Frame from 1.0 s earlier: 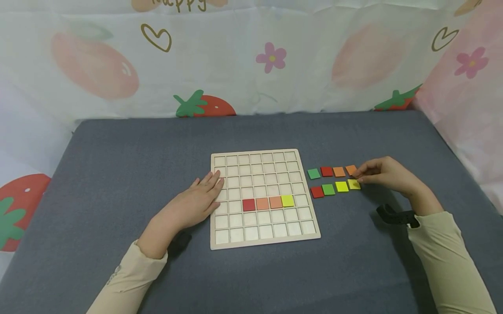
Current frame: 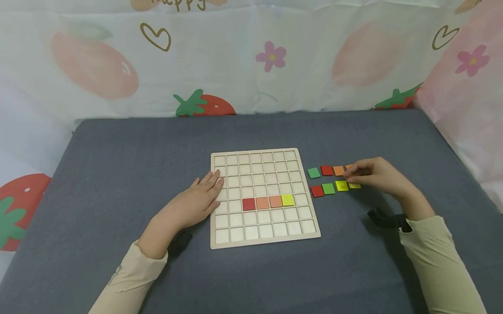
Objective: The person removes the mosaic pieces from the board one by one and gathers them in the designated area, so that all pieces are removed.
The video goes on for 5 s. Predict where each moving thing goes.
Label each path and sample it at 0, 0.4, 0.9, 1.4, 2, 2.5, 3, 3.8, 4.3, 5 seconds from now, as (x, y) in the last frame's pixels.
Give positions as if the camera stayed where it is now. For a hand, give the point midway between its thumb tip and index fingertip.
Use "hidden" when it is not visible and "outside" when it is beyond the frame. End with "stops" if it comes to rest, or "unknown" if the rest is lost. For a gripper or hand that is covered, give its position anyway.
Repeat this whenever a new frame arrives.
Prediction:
right hand: (335, 177) (324, 180) (309, 183) (294, 186) (276, 190) (261, 194) (251, 197) (247, 202) (247, 200) (245, 198)

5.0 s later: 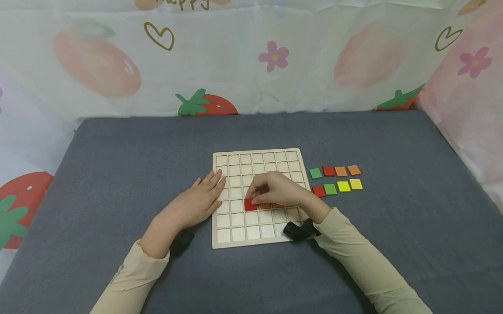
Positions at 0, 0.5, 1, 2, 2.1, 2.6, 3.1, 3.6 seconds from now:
red square tile: (251, 204) (251, 205) (254, 204) (274, 202) (277, 201) (286, 201) (297, 202) (311, 203)
right hand: (247, 198) (247, 197) (253, 195) (272, 193) (275, 192) (283, 192) (293, 193) (306, 194)

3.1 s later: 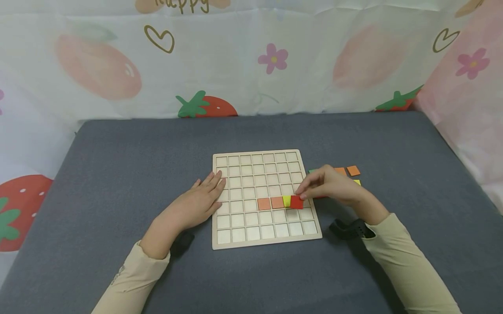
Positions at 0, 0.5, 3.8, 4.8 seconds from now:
red square tile: (297, 202) (311, 204) (322, 212) (322, 212)
right hand: (293, 194) (306, 195) (293, 194) (270, 194)

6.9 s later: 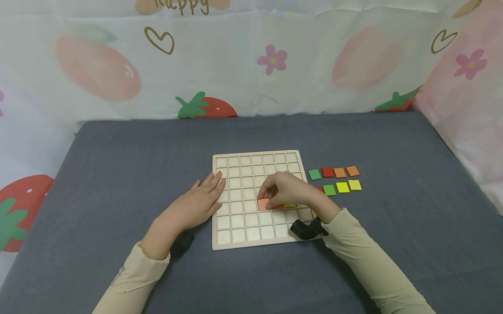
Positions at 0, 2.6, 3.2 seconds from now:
right hand: (259, 201) (263, 197) (268, 196)

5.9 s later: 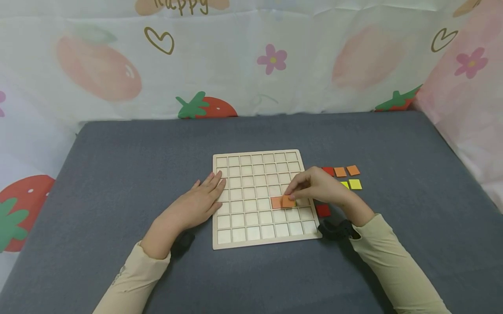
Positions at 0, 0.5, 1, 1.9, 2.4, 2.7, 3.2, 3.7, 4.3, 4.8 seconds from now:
orange square tile: (288, 201) (292, 201) (295, 202) (305, 203) (313, 202) (317, 202) (326, 203) (336, 205) stops
right hand: (282, 195) (286, 195) (289, 195) (299, 196) (306, 195) (309, 195) (318, 197) (326, 198) stops

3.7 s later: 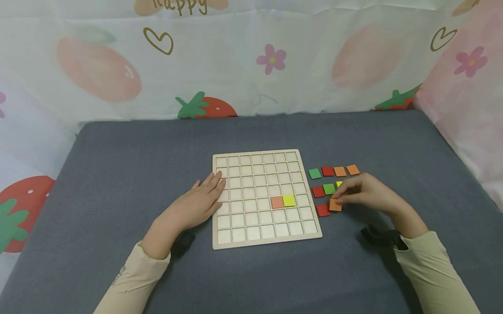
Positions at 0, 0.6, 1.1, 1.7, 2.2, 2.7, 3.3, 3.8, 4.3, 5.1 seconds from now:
right hand: (326, 198) (328, 199) (327, 199) (327, 197) (324, 196) (317, 194) (308, 193) (297, 194) (286, 194) (275, 194)

